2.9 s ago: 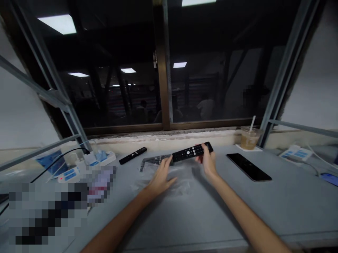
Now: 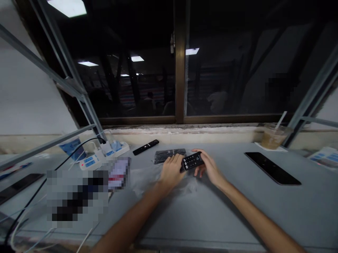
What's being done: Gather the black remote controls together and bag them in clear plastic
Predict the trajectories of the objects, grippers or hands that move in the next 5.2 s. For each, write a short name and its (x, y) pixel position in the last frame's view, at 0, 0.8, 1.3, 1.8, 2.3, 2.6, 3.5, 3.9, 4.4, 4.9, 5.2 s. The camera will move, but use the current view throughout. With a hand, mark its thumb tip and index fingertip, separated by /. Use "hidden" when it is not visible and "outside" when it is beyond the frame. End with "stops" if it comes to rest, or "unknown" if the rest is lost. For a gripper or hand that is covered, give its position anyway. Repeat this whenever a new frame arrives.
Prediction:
black remote control: (189, 163) (182, 158) (173, 169) (169, 168) (157, 168) stops
black remote control: (146, 147) (146, 147) (146, 147) (146, 147) (146, 147) (148, 149) (195, 160) (204, 145) (200, 146) (200, 144) (199, 143)
clear plastic sleeve: (157, 174) (171, 159) (177, 167) (173, 168) (156, 168) stops
clear plastic sleeve: (178, 190) (178, 190) (178, 190) (178, 190) (178, 190) (178, 190) (178, 190) (164, 183) (171, 177) (160, 161) (159, 161)
left hand: (185, 166)/(185, 160) (181, 163)/(178, 153) (189, 173)/(186, 156) (185, 173)/(184, 164) (148, 152)/(143, 147) (146, 154)/(141, 152) (189, 173)/(186, 157) (169, 194)/(170, 175) (193, 182)/(195, 175) (174, 156)/(173, 147) (171, 157)/(176, 153)
right hand: (200, 154)/(192, 151) (199, 156)/(195, 146) (194, 161)/(192, 153) (192, 165)/(191, 160) (190, 169)/(186, 165) (190, 170)/(185, 165) (208, 147)/(203, 148) (217, 143)/(213, 143) (212, 149)/(210, 146) (210, 145)/(209, 141) (206, 154)/(203, 153)

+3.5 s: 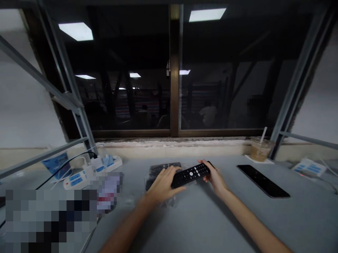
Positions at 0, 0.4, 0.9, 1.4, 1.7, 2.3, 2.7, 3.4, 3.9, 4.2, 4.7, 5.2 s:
black remote control: (191, 174) (200, 159) (196, 160) (196, 158) (194, 157) (199, 168) (199, 170) (200, 167) (195, 173) (190, 181) (184, 185) (185, 169)
clear plastic sleeve: (157, 203) (161, 202) (169, 194) (157, 176) (155, 177) (155, 183) (156, 187) (157, 191) (156, 196) (155, 195) (155, 181) (168, 171)
left hand: (186, 189)/(183, 172) (165, 215)/(166, 192) (190, 199)/(192, 192) (170, 171)/(170, 161) (167, 172)/(172, 168) (175, 178)/(175, 170) (180, 185)/(180, 175) (180, 188)/(177, 185) (183, 190)/(180, 182) (182, 193)/(182, 183) (183, 186)/(185, 178) (174, 174)/(169, 166)
right hand: (204, 161)/(198, 161) (211, 157)/(207, 157) (207, 163)/(205, 160) (205, 159)/(203, 155) (202, 168)/(199, 167) (209, 160)/(209, 157) (207, 161)/(208, 159) (210, 158)/(211, 150) (202, 163)/(203, 158) (197, 169)/(199, 168) (187, 180)/(181, 175) (203, 162)/(189, 162)

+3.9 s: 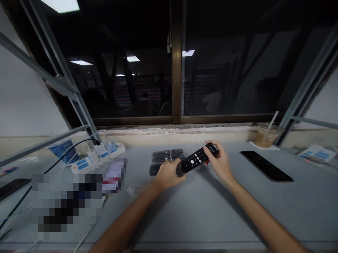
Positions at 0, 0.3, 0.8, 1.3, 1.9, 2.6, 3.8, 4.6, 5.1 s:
black remote control: (155, 170) (155, 170) (155, 170) (155, 170) (155, 170) (155, 170) (174, 168) (176, 168) (183, 168)
black remote control: (197, 158) (192, 166) (185, 170) (186, 154) (172, 167) (172, 181) (175, 174) (176, 173) (180, 172)
pair of black remotes in clear sleeves: (167, 155) (167, 155) (167, 155) (167, 155) (167, 155) (167, 155) (166, 156) (170, 157) (179, 155)
clear plastic sleeve: (154, 171) (154, 171) (154, 171) (154, 171) (154, 171) (154, 171) (177, 168) (179, 168) (186, 168)
clear plastic sleeve: (157, 179) (156, 178) (156, 166) (170, 156) (176, 167) (174, 181) (178, 175) (179, 175) (184, 174)
left hand: (184, 174)/(182, 167) (183, 177)/(183, 168) (184, 170)/(186, 163) (175, 160)/(170, 152) (184, 174)/(184, 157) (191, 190)/(196, 179) (176, 164)/(167, 155) (172, 160)/(168, 152) (175, 167)/(175, 155)
right hand: (204, 148)/(206, 143) (199, 154)/(201, 153) (188, 164)/(182, 160) (205, 148)/(191, 147) (190, 163)/(187, 161) (213, 148)/(206, 150) (192, 162)/(190, 152) (192, 164)/(189, 156) (199, 159)/(192, 153)

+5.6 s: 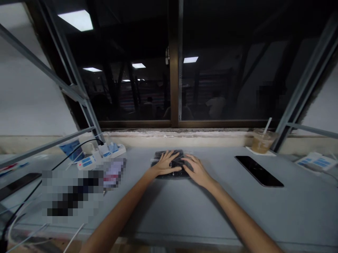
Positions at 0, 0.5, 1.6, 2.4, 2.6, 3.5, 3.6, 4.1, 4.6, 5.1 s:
black remote control: (171, 169) (174, 165) (141, 161) stops
black remote control: (172, 174) (175, 170) (155, 164) (168, 170) (168, 170) (190, 153) (193, 154) (176, 164) (171, 165) (171, 165)
pair of black remotes in clear sleeves: (169, 155) (166, 155) (139, 153) stops
clear plastic sleeve: (173, 169) (176, 165) (142, 161) stops
clear plastic sleeve: (174, 175) (175, 170) (156, 162) (173, 169) (173, 170) (154, 156) (152, 157) (166, 155) (177, 157) (187, 152)
left hand: (181, 170)/(179, 154) (181, 176)/(176, 154) (166, 163)/(166, 156) (180, 174)/(182, 164) (181, 175)/(183, 164) (163, 157)/(166, 151) (160, 155)/(163, 150) (170, 160)/(173, 152) (173, 161)/(175, 154) (162, 155)/(165, 146)
right hand: (185, 165)/(181, 160) (188, 163)/(184, 160) (188, 168)/(184, 164) (188, 165)/(186, 168) (188, 165)/(186, 168) (204, 152)/(203, 153) (208, 152)/(207, 152) (187, 161)/(187, 161) (182, 162)/(187, 153) (204, 149)/(203, 149)

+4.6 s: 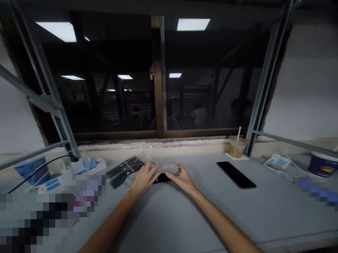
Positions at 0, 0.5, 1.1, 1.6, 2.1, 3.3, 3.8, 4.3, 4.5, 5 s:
black remote control: (126, 176) (126, 176) (128, 173) (132, 173) (132, 173) (147, 161) (144, 173) (147, 178) stops
clear plastic sleeve: (127, 175) (127, 175) (130, 171) (134, 172) (135, 171) (150, 157) (150, 169) (151, 177) stops
clear plastic sleeve: (161, 169) (171, 163) (182, 169) stops
left hand: (159, 174)/(161, 166) (147, 168)/(150, 158) (137, 172)/(133, 167) (137, 174)/(136, 169) (139, 171)/(137, 168) (149, 167)/(148, 162) (150, 175)/(152, 173) (161, 179)/(158, 177) stops
right hand: (168, 174)/(172, 164) (188, 158)/(188, 158) (196, 163)/(206, 158) (190, 167)/(190, 160) (181, 169)/(178, 168) (179, 163)/(178, 159) (174, 168)/(171, 168) (171, 170)/(167, 177) (169, 174)/(167, 181) (168, 177)/(165, 175)

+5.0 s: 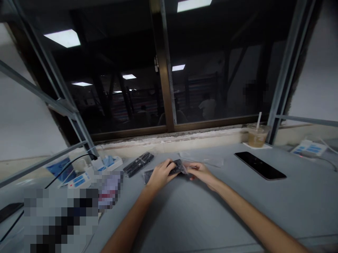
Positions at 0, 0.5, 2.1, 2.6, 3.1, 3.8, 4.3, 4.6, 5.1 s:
black remote control: (164, 170) (160, 171) (177, 175) (169, 185) (171, 186) (169, 183) (173, 181) stops
clear plastic sleeve: (167, 169) (165, 170) (153, 158) (157, 161) (157, 161) (157, 161) (171, 159) (179, 166) (176, 159)
left hand: (178, 172)/(176, 170) (175, 172)/(174, 170) (152, 163)/(152, 161) (154, 165)/(153, 166) (153, 165)/(152, 166) (153, 165)/(152, 166) (164, 166)/(164, 163) (174, 172)/(177, 163) (164, 164)/(161, 166)
right hand: (185, 170)/(181, 168) (183, 169)/(180, 171) (194, 160)/(192, 164) (187, 177)/(192, 184) (184, 178)/(188, 179) (183, 183)/(182, 178) (183, 173)/(185, 157) (184, 168)/(184, 160) (196, 154)/(196, 156)

